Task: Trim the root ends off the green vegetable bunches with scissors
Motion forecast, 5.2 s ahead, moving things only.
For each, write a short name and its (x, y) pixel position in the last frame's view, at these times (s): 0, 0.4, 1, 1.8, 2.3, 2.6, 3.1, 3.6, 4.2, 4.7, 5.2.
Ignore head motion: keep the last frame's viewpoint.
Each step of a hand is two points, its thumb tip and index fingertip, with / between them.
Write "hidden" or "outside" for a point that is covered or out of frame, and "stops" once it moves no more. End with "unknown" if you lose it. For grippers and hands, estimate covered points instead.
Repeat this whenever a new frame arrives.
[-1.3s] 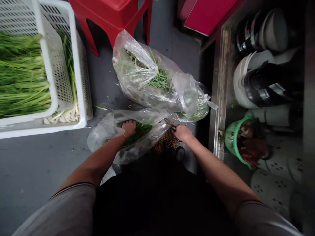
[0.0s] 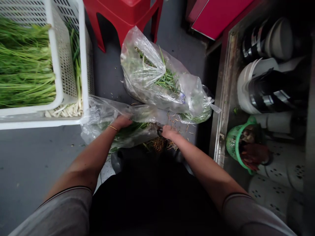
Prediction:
black-handled scissors: (159, 130) (164, 122) (161, 120) (165, 142) (155, 148) (155, 160) outside hidden hidden hidden outside
bunch of feathery greens: hidden hidden hidden (122, 125) (105, 133) (97, 145) hidden hidden hidden hidden hidden
right hand: (161, 133)/(163, 131) (164, 124)/(167, 124) (163, 124)/(164, 122) (169, 144)/(171, 139) (160, 160)/(162, 149) (159, 169)/(161, 162) outside unknown

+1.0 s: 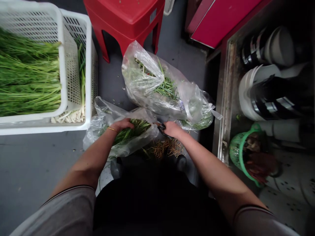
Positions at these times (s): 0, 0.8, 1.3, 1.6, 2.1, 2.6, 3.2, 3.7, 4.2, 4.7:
black-handled scissors: (161, 127) (164, 149) (153, 156) (152, 168) outside hidden hidden hidden hidden hidden
bunch of feathery greens: hidden (122, 132) (104, 140) (96, 152) hidden hidden hidden hidden hidden hidden
right hand: (163, 131)/(164, 128) (169, 152)/(170, 147) (158, 169)/(160, 157) (157, 179)/(159, 171) outside unknown

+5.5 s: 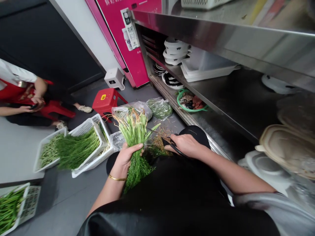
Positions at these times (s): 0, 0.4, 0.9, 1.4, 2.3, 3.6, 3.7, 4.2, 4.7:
black-handled scissors: (171, 143) (174, 143) (174, 143) (175, 145) (174, 139) (176, 141) (176, 141) (176, 141) (176, 138)
bunch of feathery greens: (136, 149) (139, 150) (139, 150) (140, 150) stops
left hand: (145, 144)/(140, 146) (144, 143)/(144, 147) (147, 144)/(144, 144) (149, 145)/(145, 145) (149, 147)/(147, 144) (150, 148)/(148, 147) (150, 149)/(148, 147) (151, 149)/(149, 148) (148, 149)/(147, 148)
right hand: (165, 147)/(173, 142) (168, 148)/(176, 143) (169, 150)/(177, 144) (169, 152)/(177, 147) (169, 144)/(179, 139) (171, 145)/(179, 143) (170, 145)/(178, 142) (172, 144)/(178, 144) (171, 142)/(182, 138)

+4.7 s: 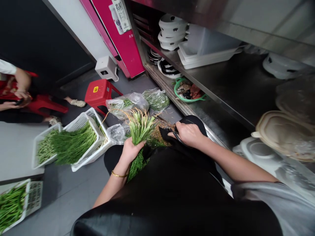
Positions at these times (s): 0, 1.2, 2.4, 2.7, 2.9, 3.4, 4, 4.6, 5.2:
black-handled scissors: (173, 129) (175, 140) (177, 137) (170, 135) (169, 135) (175, 138) (168, 136) stops
left hand: (145, 141)/(143, 141) (142, 142)/(140, 142) (146, 143)/(144, 138) (147, 144)/(144, 141) (149, 146)/(147, 141) (150, 143)/(148, 138) (152, 143)/(148, 140) (148, 140)/(147, 134) (151, 142)/(150, 138)
right hand: (168, 133)/(178, 129) (169, 146)/(177, 143) (172, 145)/(182, 138) (168, 144)/(178, 135) (167, 144)/(177, 135) (173, 143)/(181, 138) (167, 144)/(177, 136) (168, 147)/(177, 140) (168, 148)/(176, 141)

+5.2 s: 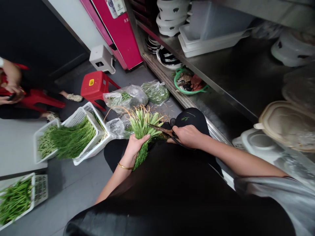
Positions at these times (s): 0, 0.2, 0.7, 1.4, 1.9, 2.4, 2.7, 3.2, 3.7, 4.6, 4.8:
black-handled scissors: (168, 132) (169, 133) (170, 135) (172, 139) (171, 138) (171, 137) (174, 136) (172, 133) (176, 129) stops
right hand: (167, 141)/(176, 134) (167, 142)/(175, 137) (167, 142)/(174, 138) (168, 146)/(176, 143) (168, 146)/(176, 141) (169, 145)/(177, 139) (171, 143)/(178, 139) (170, 141)/(180, 135) (174, 136)/(183, 132) stops

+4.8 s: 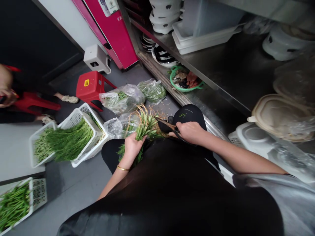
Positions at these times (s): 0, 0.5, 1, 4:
black-handled scissors: (173, 127) (176, 128) (174, 131) (162, 133)
bunch of feathery greens: (141, 132) (139, 132) (140, 132) (125, 149)
left hand: (146, 136)/(143, 136) (146, 137)/(144, 137) (146, 137)/(144, 136) (117, 148)/(127, 157)
right hand: (168, 133)/(179, 129) (172, 133)/(181, 131) (170, 136)/(178, 135) (166, 143)/(171, 137)

